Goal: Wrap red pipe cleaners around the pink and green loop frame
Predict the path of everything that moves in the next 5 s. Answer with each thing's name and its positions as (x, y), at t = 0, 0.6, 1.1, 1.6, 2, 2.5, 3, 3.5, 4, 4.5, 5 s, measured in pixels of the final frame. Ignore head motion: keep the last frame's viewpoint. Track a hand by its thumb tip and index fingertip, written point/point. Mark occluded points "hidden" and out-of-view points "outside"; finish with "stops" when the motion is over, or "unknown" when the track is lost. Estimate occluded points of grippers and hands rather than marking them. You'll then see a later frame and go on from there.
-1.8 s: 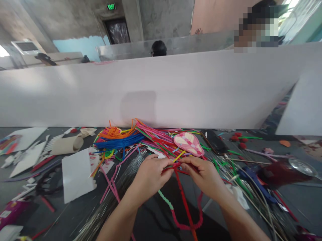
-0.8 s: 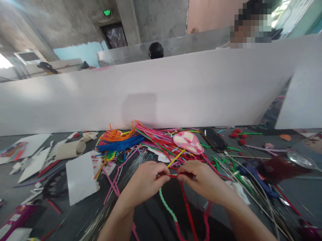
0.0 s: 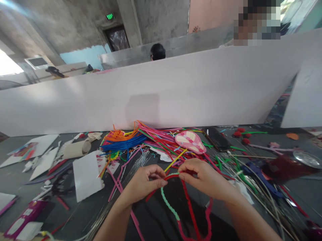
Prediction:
left hand: (168, 182)/(166, 178) (169, 183)/(171, 180) (172, 178)/(172, 178) (173, 174)/(175, 178) (172, 174)/(174, 178) (173, 175)/(173, 178) (169, 176)/(171, 173) (163, 177)/(168, 180) (164, 182)/(166, 183) (161, 185)/(165, 179) (170, 179)/(171, 183)

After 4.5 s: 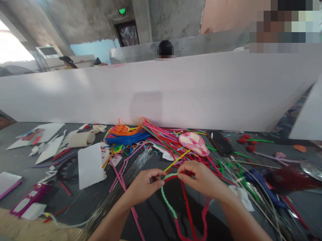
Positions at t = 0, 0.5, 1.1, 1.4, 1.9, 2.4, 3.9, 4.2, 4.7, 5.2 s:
pink and green pipe cleaner loop frame: (187, 206) (188, 205) (190, 204) (190, 205) (190, 205) (190, 205) (190, 204) (191, 204) (188, 202) (179, 200)
red pipe cleaner: (175, 177) (176, 175) (176, 176) (176, 177) (176, 176) (176, 177) (176, 177) (176, 176) (182, 173) (178, 170)
left hand: (163, 181)/(167, 176) (173, 176)/(173, 180) (165, 181)/(169, 182) (167, 180)/(168, 180) (165, 180)/(169, 182) (169, 181)/(170, 183) (168, 179)/(165, 186) (170, 179)/(166, 186) (176, 174)/(174, 176) (174, 169)/(174, 170)
right hand: (180, 174)/(180, 178) (181, 174)/(179, 177) (180, 173)/(179, 178) (180, 174)/(179, 179) (180, 173)/(180, 179) (180, 174)/(180, 179) (181, 173)/(180, 179) (181, 172)/(181, 179) (191, 160)/(181, 159) (187, 169)/(186, 179)

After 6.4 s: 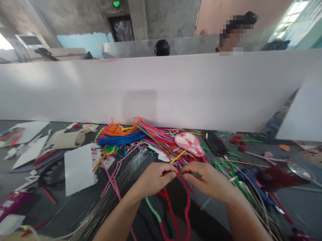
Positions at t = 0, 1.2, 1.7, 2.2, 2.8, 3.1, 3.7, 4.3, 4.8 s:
right hand: (184, 174)/(180, 177) (181, 180)/(174, 176) (182, 178)/(180, 179) (178, 167)/(180, 174) (181, 177)/(178, 176) (182, 179)/(180, 179) (183, 178)/(179, 178) (185, 173)/(182, 176) (182, 170)/(183, 175)

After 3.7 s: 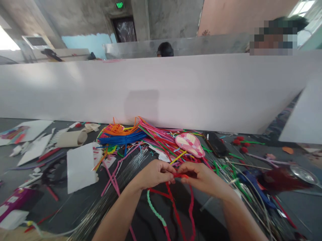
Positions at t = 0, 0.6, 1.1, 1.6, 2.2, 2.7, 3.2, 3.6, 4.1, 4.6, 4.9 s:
pink and green pipe cleaner loop frame: (173, 204) (174, 205) (174, 203) (171, 213) (182, 210) (186, 202) (191, 203) (191, 205) (189, 204) (188, 205) (189, 207)
red pipe cleaner: (177, 175) (178, 174) (176, 172) (177, 176) (180, 175) (186, 171) (192, 172) (192, 173) (191, 173) (189, 173) (189, 175)
left hand: (174, 177)/(178, 176) (177, 175)/(178, 178) (175, 175)/(178, 177) (176, 180)/(176, 184) (166, 174)/(170, 172) (179, 176)/(179, 172) (181, 184)/(181, 167) (173, 175)/(173, 168) (179, 185)/(174, 174) (173, 176)/(169, 174) (170, 172)/(169, 176)
right hand: (183, 178)/(179, 178) (185, 174)/(182, 177) (182, 171)/(183, 175) (183, 177)/(178, 177) (195, 179)/(194, 179) (202, 178)/(199, 177) (207, 179)/(203, 177) (206, 179)/(203, 177) (206, 180)/(201, 177) (205, 182)/(202, 178) (206, 183)/(202, 180)

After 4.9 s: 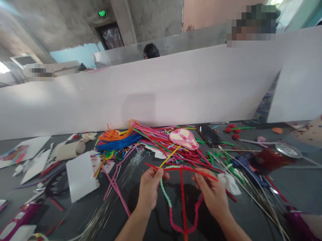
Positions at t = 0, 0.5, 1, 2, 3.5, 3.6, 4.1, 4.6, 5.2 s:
pink and green pipe cleaner loop frame: (183, 197) (183, 197) (183, 193) (184, 201) (182, 199) (183, 200) (183, 198) (180, 202) (170, 234)
red pipe cleaner: (181, 168) (182, 169) (181, 166) (181, 171) (179, 175) (180, 177) (179, 176) (175, 176) (164, 199)
left hand: (162, 168)/(163, 171) (164, 168)/(163, 176) (167, 168)/(167, 173) (172, 173)/(172, 175) outside/(58, 209) unknown
right hand: (197, 173)/(195, 171) (196, 173)/(194, 171) (196, 172)/(193, 169) (194, 172)/(191, 171) (211, 167)/(207, 161) (213, 169)/(208, 161) (206, 174)/(200, 167) (190, 179)/(189, 177) (184, 198)/(181, 195)

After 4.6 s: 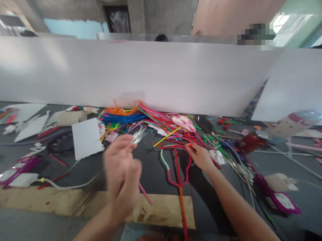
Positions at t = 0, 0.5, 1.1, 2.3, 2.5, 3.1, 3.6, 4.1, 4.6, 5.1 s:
pink and green pipe cleaner loop frame: (177, 165) (170, 178) stops
red pipe cleaner: (175, 146) (166, 156) (164, 159) stops
right hand: (187, 147)/(186, 148) (184, 155)/(181, 155) (180, 158)/(178, 159) (179, 161)/(174, 161) (177, 160)/(173, 161) (176, 156)/(176, 160) (175, 153)/(178, 158) (177, 153)/(181, 144) (188, 153)/(186, 144) (178, 160)/(174, 154)

